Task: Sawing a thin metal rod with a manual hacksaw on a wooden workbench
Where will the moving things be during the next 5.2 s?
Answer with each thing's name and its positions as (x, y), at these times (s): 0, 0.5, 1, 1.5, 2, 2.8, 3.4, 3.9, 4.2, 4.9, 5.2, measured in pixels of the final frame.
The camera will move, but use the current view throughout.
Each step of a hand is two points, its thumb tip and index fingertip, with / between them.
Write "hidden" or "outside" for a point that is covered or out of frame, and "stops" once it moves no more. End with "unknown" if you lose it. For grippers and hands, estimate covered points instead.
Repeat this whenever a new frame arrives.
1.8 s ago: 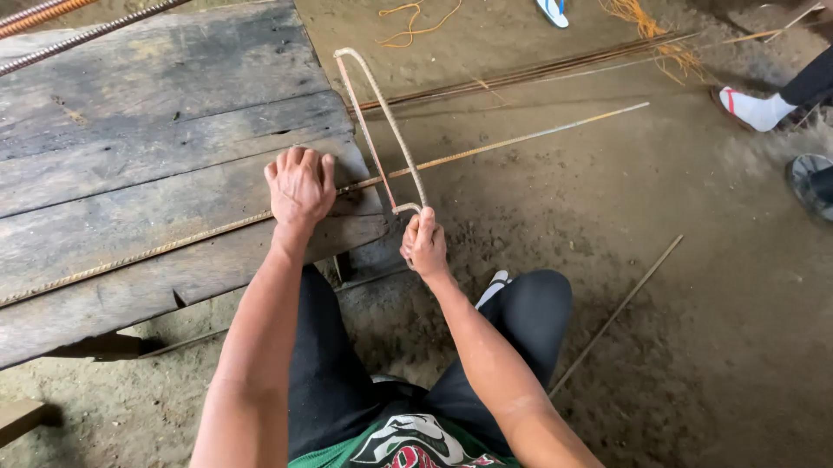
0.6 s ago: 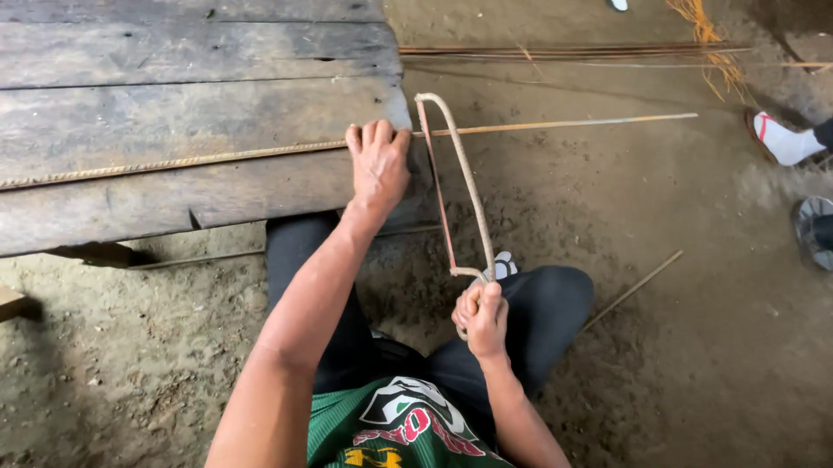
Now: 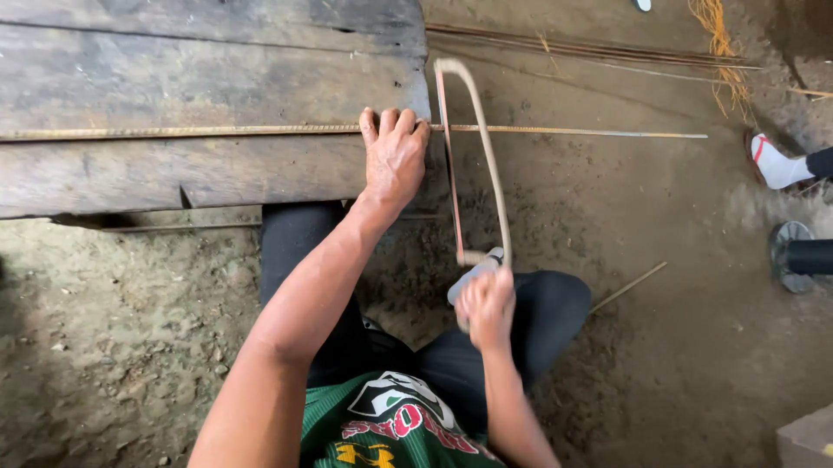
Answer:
hacksaw with bent rebar frame: (478, 175) (465, 90) (464, 73) (467, 117) (476, 199) (465, 89) (463, 114) (474, 196) (462, 90) (467, 125) (472, 179)
long ribbed steel rod: (215, 131) (205, 129) (199, 128) (208, 130) (211, 131) (196, 131) (200, 132) (211, 130) (194, 133) (205, 137) (208, 134)
right hand: (505, 269)/(485, 305) (498, 176)/(468, 217) (488, 150)/(462, 184) (494, 208)/(470, 237) (505, 301)/(481, 328) (481, 171)/(449, 203) (490, 202)/(464, 216) (502, 295)/(479, 326) (490, 168)/(456, 210) (497, 213)/(466, 247) (488, 274)/(476, 304)

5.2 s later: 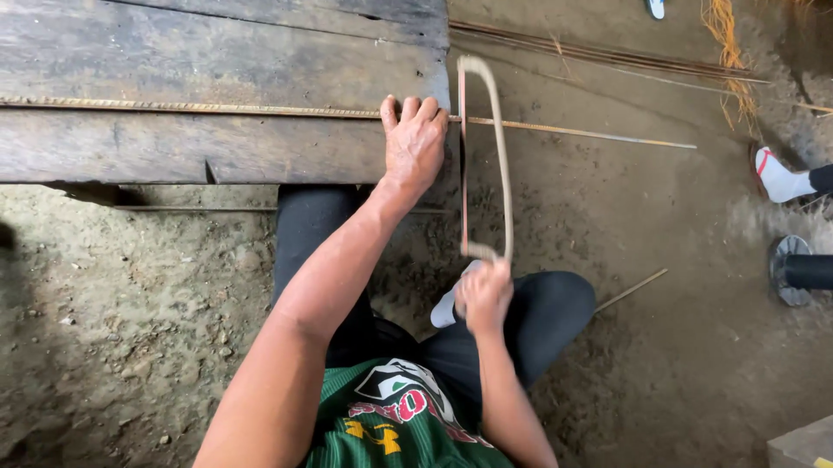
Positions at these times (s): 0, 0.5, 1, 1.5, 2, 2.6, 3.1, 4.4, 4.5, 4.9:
hacksaw with bent rebar frame: (487, 169) (486, 198) (484, 183) (487, 108) (486, 80) (483, 78) (479, 125) (483, 86) (481, 79) (478, 150)
long ribbed steel rod: (228, 109) (229, 107) (227, 109) (237, 107) (220, 109) (219, 106) (235, 111) (226, 107) (225, 107) (245, 110)
right hand: (497, 264)/(484, 293) (501, 295)/(479, 329) (502, 284)/(479, 314) (497, 203)/(469, 236) (510, 151)/(477, 189) (498, 142)/(465, 179) (487, 233)/(477, 239) (492, 155)/(465, 198) (496, 153)/(467, 195) (494, 246)/(482, 268)

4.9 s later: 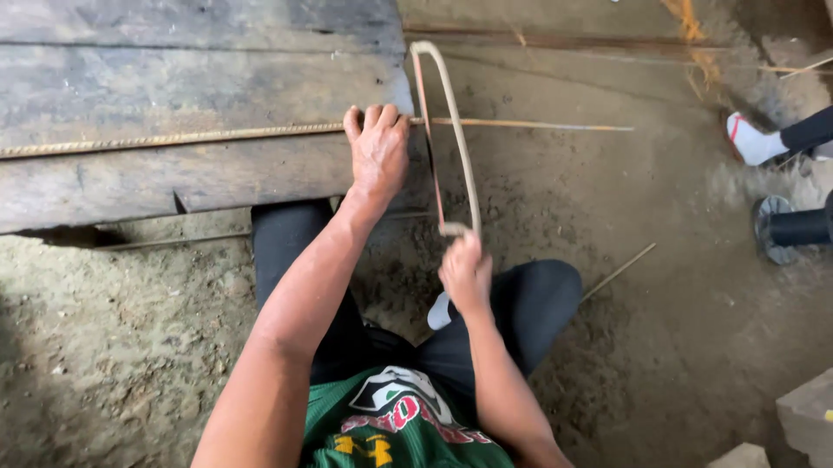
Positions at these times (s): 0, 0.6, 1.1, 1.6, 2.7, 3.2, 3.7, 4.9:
hacksaw with bent rebar frame: (449, 149) (454, 168) (455, 183) (447, 91) (439, 68) (447, 90) (450, 169) (456, 201)
long ribbed steel rod: (211, 135) (239, 134) (235, 128) (223, 131) (196, 131) (219, 129) (207, 134) (214, 136)
left hand: (407, 127)/(406, 127) (404, 129)/(407, 128) (402, 133)/(408, 128) (401, 131)/(405, 129) (399, 131)/(407, 126) (396, 139)/(409, 122) stops
right hand: (477, 242)/(468, 265) (482, 259)/(462, 282) (452, 278)/(461, 295) (477, 173)/(452, 216) (456, 139)/(439, 170) (465, 185)/(452, 202) (444, 261)/(457, 275) (484, 288)/(466, 316)

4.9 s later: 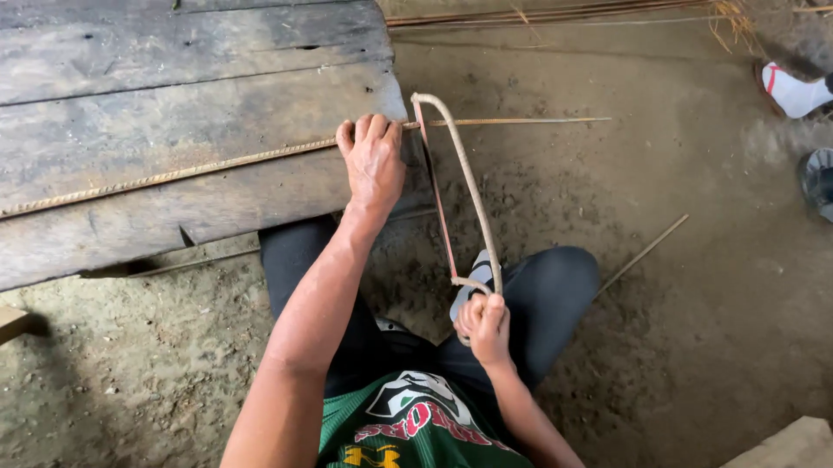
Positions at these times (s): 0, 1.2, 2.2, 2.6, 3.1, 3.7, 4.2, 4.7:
hacksaw with bent rebar frame: (458, 202) (450, 171) (442, 72) (458, 192) (454, 182) (456, 153) (442, 79) (444, 75)
long ribbed steel rod: (208, 168) (239, 159) (187, 171) (203, 168) (199, 174) (173, 176) stops
right hand: (495, 288)/(480, 318) (489, 256)/(472, 286) (478, 148)/(453, 192) (501, 280)/(481, 313) (492, 261)/(472, 294) (495, 228)/(470, 269) (479, 153)/(453, 199) (484, 168)/(458, 207)

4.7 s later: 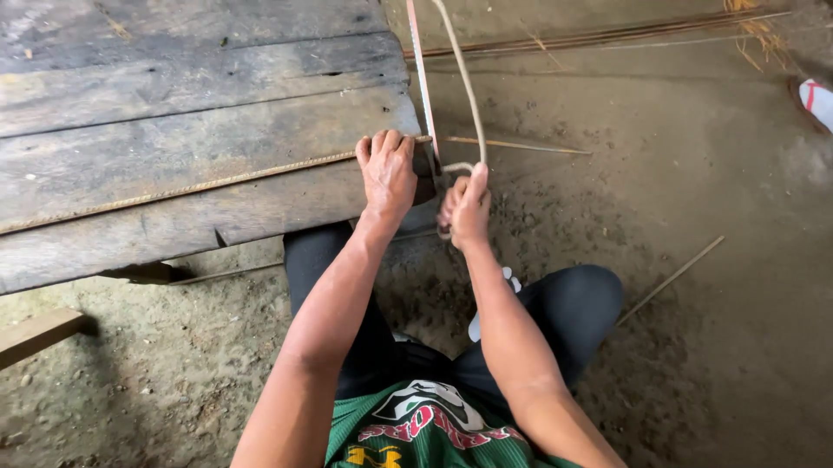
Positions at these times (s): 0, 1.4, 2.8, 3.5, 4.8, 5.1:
hacksaw with bent rebar frame: (448, 91) (435, 75) (376, 75) stops
short ribbed steel rod piece: hidden hidden (537, 150) (626, 212) (627, 167) (618, 153)
left hand: (402, 162)/(409, 151) (402, 160)/(405, 148) (403, 146)/(394, 126) (405, 144)/(398, 143) (407, 151)/(393, 133) (405, 155)/(389, 129)
right hand: (488, 176)/(463, 214) (471, 144)/(492, 168) (505, 157)/(513, 158) (543, 187)/(564, 200) (571, 167)/(571, 162) (584, 139)/(596, 157)

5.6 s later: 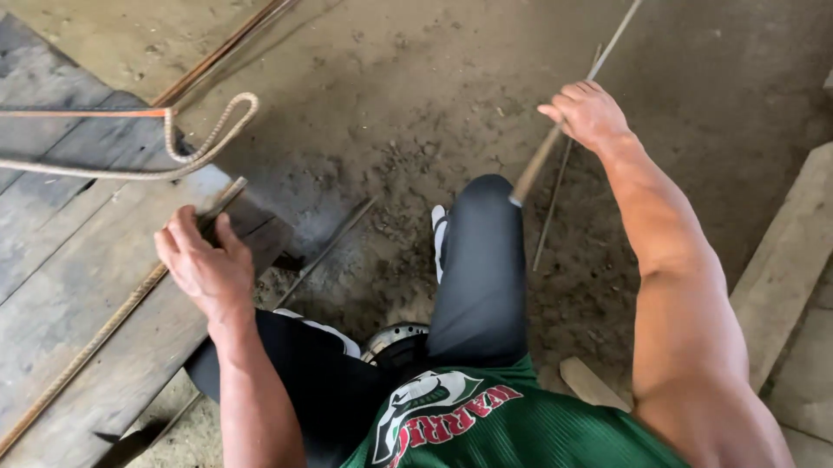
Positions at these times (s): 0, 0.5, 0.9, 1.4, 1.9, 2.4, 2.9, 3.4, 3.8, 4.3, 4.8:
long ribbed steel rod: (120, 316) (152, 287) (151, 291) (149, 296) (151, 296) (151, 296) (33, 394) (61, 356) (83, 340) (82, 345) outside
short ribbed steel rod piece: (579, 97) (583, 147) (589, 153) (582, 167) (560, 188) (560, 188) hidden hidden hidden hidden hidden
thin dark steel rod: (325, 254) (325, 254) (325, 254) (325, 254) (325, 254) (325, 254) hidden hidden hidden hidden (365, 177)
left hand: (220, 219)/(193, 209) (219, 206)/(195, 212) (218, 222)/(196, 216) (216, 229)/(196, 218) (210, 223)/(202, 210) (149, 213)/(120, 187) (164, 244)/(159, 221) (204, 194)/(193, 183) (210, 180)/(205, 180) (207, 184)/(204, 183) (199, 187)/(194, 185)
right hand: (542, 112)/(562, 116) (552, 241)/(541, 235) (553, 246)/(558, 235) (549, 241)/(540, 231) (527, 315)/(520, 309) (451, 185)/(444, 182) (366, 243)/(376, 247) (276, 263)/(284, 258) (269, 257)/(276, 257) (287, 247)/(289, 249) (376, 143)/(374, 146)

